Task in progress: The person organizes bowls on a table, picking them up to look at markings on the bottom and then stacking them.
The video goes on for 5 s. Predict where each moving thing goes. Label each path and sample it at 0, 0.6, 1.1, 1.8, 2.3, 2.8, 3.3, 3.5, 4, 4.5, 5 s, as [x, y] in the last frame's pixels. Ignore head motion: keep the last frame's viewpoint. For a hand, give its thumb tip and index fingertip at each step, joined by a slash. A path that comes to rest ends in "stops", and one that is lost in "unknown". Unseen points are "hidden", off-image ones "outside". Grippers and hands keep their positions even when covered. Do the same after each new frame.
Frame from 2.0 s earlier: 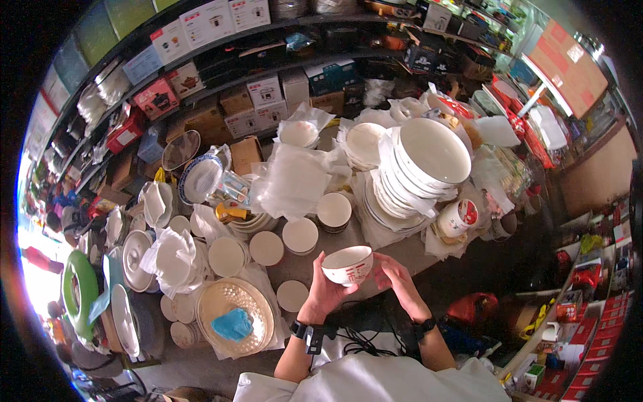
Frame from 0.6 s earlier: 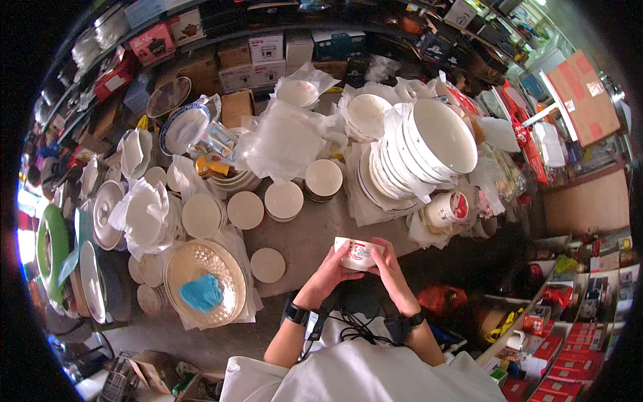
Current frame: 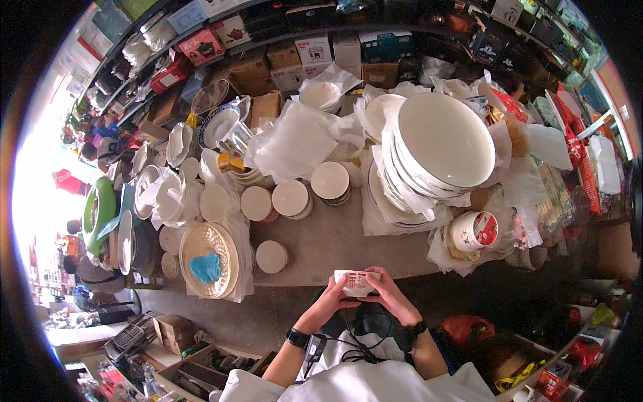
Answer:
small white bowl with red character: [357, 282] [356, 293] [347, 291] [342, 264] [335, 246] [329, 244] stops
larger red-rimmed white bowl with red character: [256, 203] [256, 203] [256, 203] [256, 203] [256, 203] [256, 203] [256, 203] [256, 203] [268, 200] [236, 208] [218, 254]
left hand: [342, 276]/[350, 274] [338, 294]/[344, 286] [343, 301]/[337, 288] [332, 289]/[324, 275] [312, 299]/[317, 288] [281, 298]/[290, 289] [271, 289]/[280, 283] [266, 289]/[275, 285] [252, 281]/[259, 279] [241, 275]/[245, 267] [239, 278]/[228, 239]
right hand: [367, 276]/[365, 270] [360, 287]/[362, 282] [356, 290]/[350, 267] [355, 256]/[353, 251] [350, 247]/[350, 239] [325, 245]/[323, 249] [277, 205]/[281, 210] [283, 205]/[282, 211] [299, 205]/[298, 208] [278, 203]/[285, 198] [288, 250]/[291, 252]

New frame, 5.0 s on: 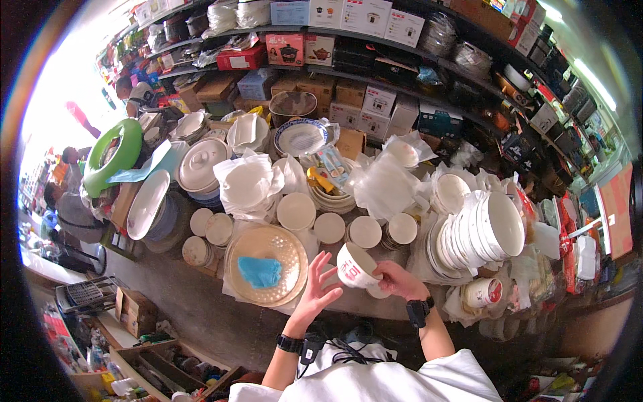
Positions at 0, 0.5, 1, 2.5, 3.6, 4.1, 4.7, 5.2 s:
larger red-rimmed white bowl with red character: [358, 266] [421, 287] [468, 299] [363, 352] [388, 389] [398, 350] [386, 353] [409, 380]
left hand: [343, 293]/[325, 253] [381, 290]/[370, 267] [403, 292]/[410, 282] [336, 303]/[357, 291] [364, 331]/[378, 273] [385, 318]/[372, 274] [341, 301]/[376, 281] [359, 305]/[392, 292]
right hand: [376, 276]/[377, 278] [417, 283]/[403, 284] [439, 309]/[429, 281] [390, 324]/[387, 301] [420, 346]/[407, 288] [404, 322]/[430, 292] [421, 331]/[428, 298] [400, 368]/[416, 299]

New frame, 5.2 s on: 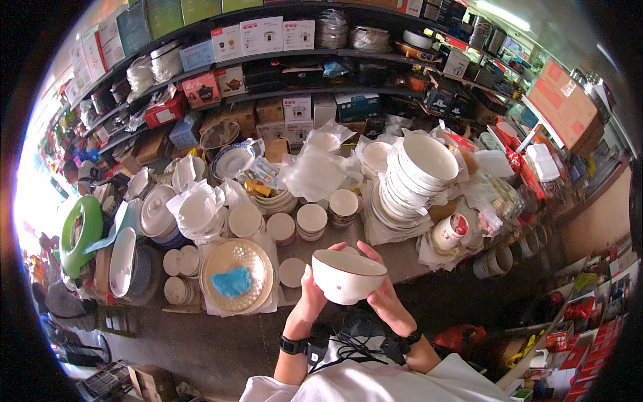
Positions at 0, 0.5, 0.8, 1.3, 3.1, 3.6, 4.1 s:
larger red-rimmed white bowl with red character: [349, 276] [357, 276] [362, 270] [334, 266] [332, 265] [334, 278] [343, 271]
left hand: [308, 257]/[340, 245] [325, 276]/[346, 248] [337, 270]/[332, 244] [302, 262]/[321, 244] [317, 283]/[315, 255] [294, 267]/[326, 254] [339, 286]/[314, 248]
right hand: [370, 300]/[363, 242] [386, 290]/[369, 244] [381, 283]/[375, 242] [352, 285]/[368, 236] [333, 297]/[359, 246] [346, 304]/[352, 247] [357, 285]/[361, 244]

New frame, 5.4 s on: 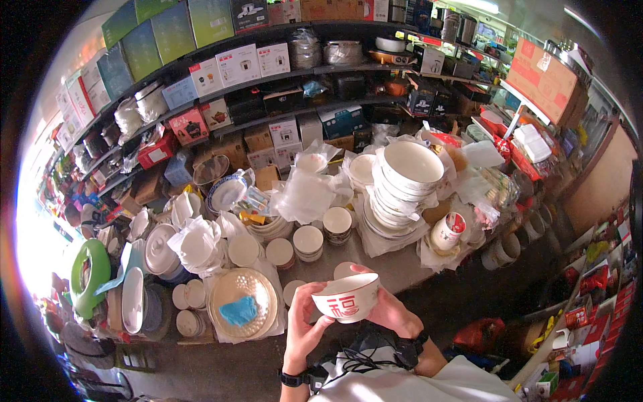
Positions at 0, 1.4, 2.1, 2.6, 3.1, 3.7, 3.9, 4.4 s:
larger red-rimmed white bowl with red character: [347, 297] [361, 297] [356, 295] [358, 291] [361, 297] [360, 303] [360, 304] [354, 303]
left hand: [339, 319]/[321, 287] [356, 313]/[342, 295] [338, 316]/[338, 314] [354, 325]/[351, 311] [347, 328]/[353, 317] [343, 328]/[359, 311] [348, 329]/[346, 322] [268, 328]/[286, 340]
right hand: [384, 288]/[352, 267] [395, 281]/[361, 273] [390, 289]/[361, 262] [379, 307]/[369, 265] [371, 324]/[379, 266] [367, 338]/[375, 275] [368, 338]/[375, 275] [376, 330]/[369, 273]

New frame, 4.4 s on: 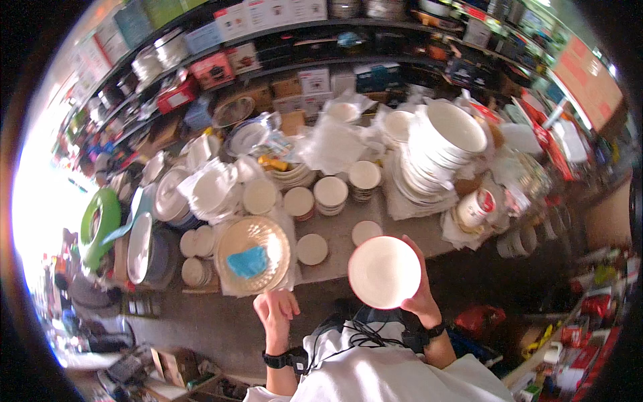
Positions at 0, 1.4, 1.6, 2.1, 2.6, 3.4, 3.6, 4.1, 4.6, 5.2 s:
larger red-rimmed white bowl with red character: [384, 272] [252, 348] [254, 337] [284, 287] [306, 287] [319, 306] [321, 307] [325, 300] [344, 301] [345, 289]
blue cleaning cloth: [247, 262] [254, 240] [272, 252] [313, 280] [323, 288] [329, 328] [343, 314] [328, 290] [356, 313] [360, 282]
left hand: [283, 284]/[300, 299] [234, 363]/[240, 338] [233, 346]/[236, 318] [304, 296]/[268, 278] [327, 295]/[294, 274] [321, 327]/[303, 285] [310, 317]/[300, 279] [331, 309]/[303, 279] [368, 326]/[334, 287] [362, 311]/[323, 278]
right hand: [402, 308]/[405, 242] [262, 233]/[263, 232] [280, 239]/[280, 237] [318, 270]/[320, 261] [328, 281]/[312, 280] [337, 339]/[318, 322] [362, 308]/[352, 295] [342, 311]/[322, 294] [344, 315]/[332, 305] [349, 292]/[351, 265]

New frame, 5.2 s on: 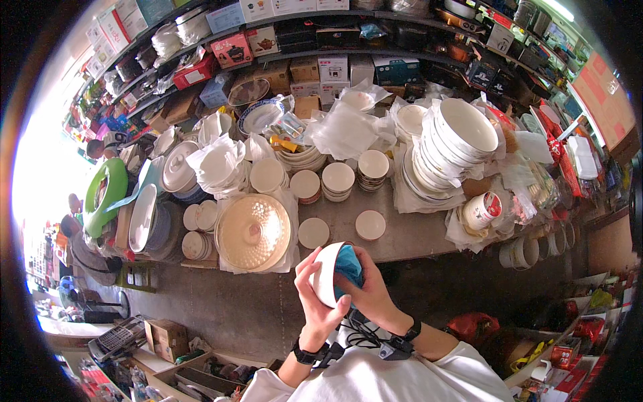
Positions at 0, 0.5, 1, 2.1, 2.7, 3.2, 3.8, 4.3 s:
larger red-rimmed white bowl with red character: [333, 273] [314, 280] [252, 288] [273, 286] [323, 264] [328, 271] [353, 269] [367, 267]
blue cleaning cloth: [349, 266] [333, 312] [340, 261] [254, 234] stops
left hand: [349, 297]/[311, 260] [298, 298]/[287, 259] [236, 302]/[242, 280] [268, 301]/[249, 270] [309, 264]/[303, 248] [315, 273]/[317, 256] [314, 270]/[315, 269] [318, 270]/[321, 284]
right hand: [337, 277]/[341, 250] [347, 319]/[329, 307] [339, 266]/[334, 255] [303, 278]/[296, 242] [335, 256]/[334, 246] [346, 265]/[344, 248] [370, 260]/[369, 251] [382, 267]/[382, 259]

